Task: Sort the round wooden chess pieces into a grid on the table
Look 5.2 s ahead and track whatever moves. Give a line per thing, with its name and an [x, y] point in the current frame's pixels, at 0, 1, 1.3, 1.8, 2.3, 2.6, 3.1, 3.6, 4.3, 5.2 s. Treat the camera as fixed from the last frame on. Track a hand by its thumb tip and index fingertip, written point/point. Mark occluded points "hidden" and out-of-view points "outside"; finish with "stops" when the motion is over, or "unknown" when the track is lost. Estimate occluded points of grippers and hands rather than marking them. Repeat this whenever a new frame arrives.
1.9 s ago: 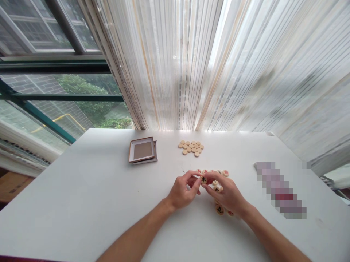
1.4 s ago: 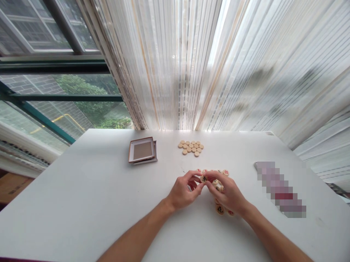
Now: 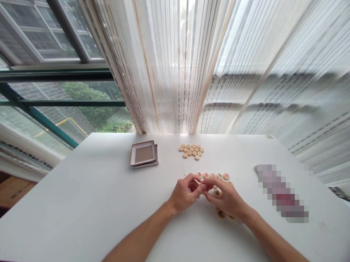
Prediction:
left hand: [205, 186]/[202, 183] [203, 185]/[203, 180] [203, 186]/[203, 180] [203, 186]/[203, 180] [206, 193]/[206, 183] [205, 192]/[206, 182] [206, 192]/[206, 185] [208, 191]/[208, 185] [207, 186]/[211, 184] [201, 178]/[203, 175]
right hand: [207, 191]/[203, 184] [207, 188]/[204, 181] [208, 188]/[202, 181] [209, 185]/[203, 181] [207, 184]/[207, 186] [213, 180]/[210, 178] [233, 157]/[230, 158] [232, 156]/[229, 158] [231, 156]/[228, 159] [229, 157]/[227, 160]

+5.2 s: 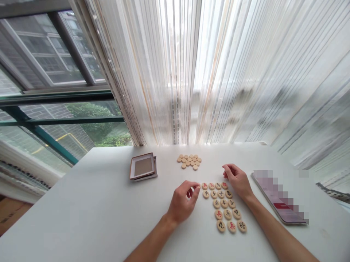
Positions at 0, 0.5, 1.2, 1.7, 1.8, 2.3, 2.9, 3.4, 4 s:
round wooden chess piece with black character: [184, 166] [183, 165] [198, 168] [211, 165] [211, 165] [212, 166] [210, 166] [212, 168] [213, 168]
left hand: [198, 188]/[200, 184] [184, 167]/[184, 163] [200, 170]/[201, 167] [211, 168]/[211, 165] [211, 168]/[211, 165] [210, 164]/[210, 164] [210, 164]/[209, 164] [212, 168]/[212, 166] [213, 169]/[213, 167]
right hand: [225, 165]/[223, 168] [224, 165]/[223, 168] [219, 172]/[217, 170] [214, 163]/[211, 162] [213, 165]/[211, 165] [215, 167]/[213, 167] [223, 178]/[222, 179] [215, 171]/[215, 171] [216, 169]/[213, 167]

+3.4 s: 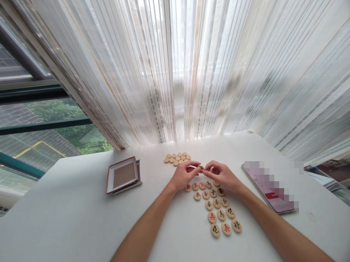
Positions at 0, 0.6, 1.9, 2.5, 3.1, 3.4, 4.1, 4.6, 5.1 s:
right hand: [205, 171]/[205, 171] [206, 170]/[202, 166] [206, 172]/[199, 165] [205, 172]/[199, 165] [205, 170]/[200, 164] [205, 170]/[202, 169] [209, 165]/[205, 162] [206, 170]/[202, 164] [212, 161]/[209, 161]

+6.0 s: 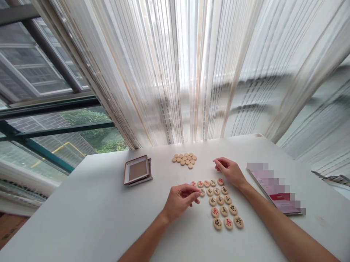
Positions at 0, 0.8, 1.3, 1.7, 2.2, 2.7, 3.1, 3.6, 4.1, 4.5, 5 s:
round wooden chess piece with black character: [198, 192] [203, 206] [201, 205] [201, 206] [204, 202] stops
left hand: [200, 193]/[200, 192] [204, 210]/[208, 207] [205, 208]/[203, 206] [203, 210]/[204, 205] [203, 206]/[206, 203] [203, 206]/[208, 202] [203, 206]/[206, 202] [203, 206]/[206, 202] [203, 206]/[206, 202] [203, 207]/[205, 201] [182, 175]/[185, 168]

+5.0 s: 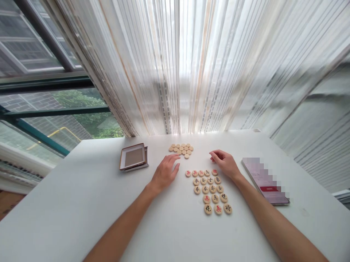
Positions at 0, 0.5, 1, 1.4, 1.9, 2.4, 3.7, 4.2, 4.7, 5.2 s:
round wooden chess piece with black character: [171, 149] [172, 148] [182, 160] [190, 174] [191, 184] [199, 173] [196, 176] [192, 183] stops
left hand: [178, 164]/[182, 157] [173, 150]/[173, 146] [183, 163]/[183, 158] [191, 179]/[190, 173] [193, 188]/[191, 185] [198, 200]/[201, 196] [191, 186]/[191, 181] [191, 185]/[190, 182] [191, 186]/[190, 179] [192, 185]/[190, 178]
right hand: [212, 153]/[210, 155] [212, 153]/[210, 156] [212, 154]/[210, 155] [199, 172]/[194, 169] [196, 190]/[191, 186] [203, 177]/[201, 174] [200, 180]/[198, 176] [196, 188]/[192, 184] [196, 186]/[189, 177] [196, 186]/[192, 178]

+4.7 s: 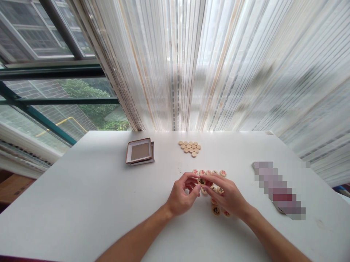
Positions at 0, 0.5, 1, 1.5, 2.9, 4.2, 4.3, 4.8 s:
right hand: [207, 187]/[200, 177] [207, 186]/[202, 177] [207, 184]/[202, 179] [207, 184]/[203, 181] [206, 185]/[205, 182] [205, 190]/[201, 184] [204, 191]/[201, 185] [207, 188]/[202, 180]

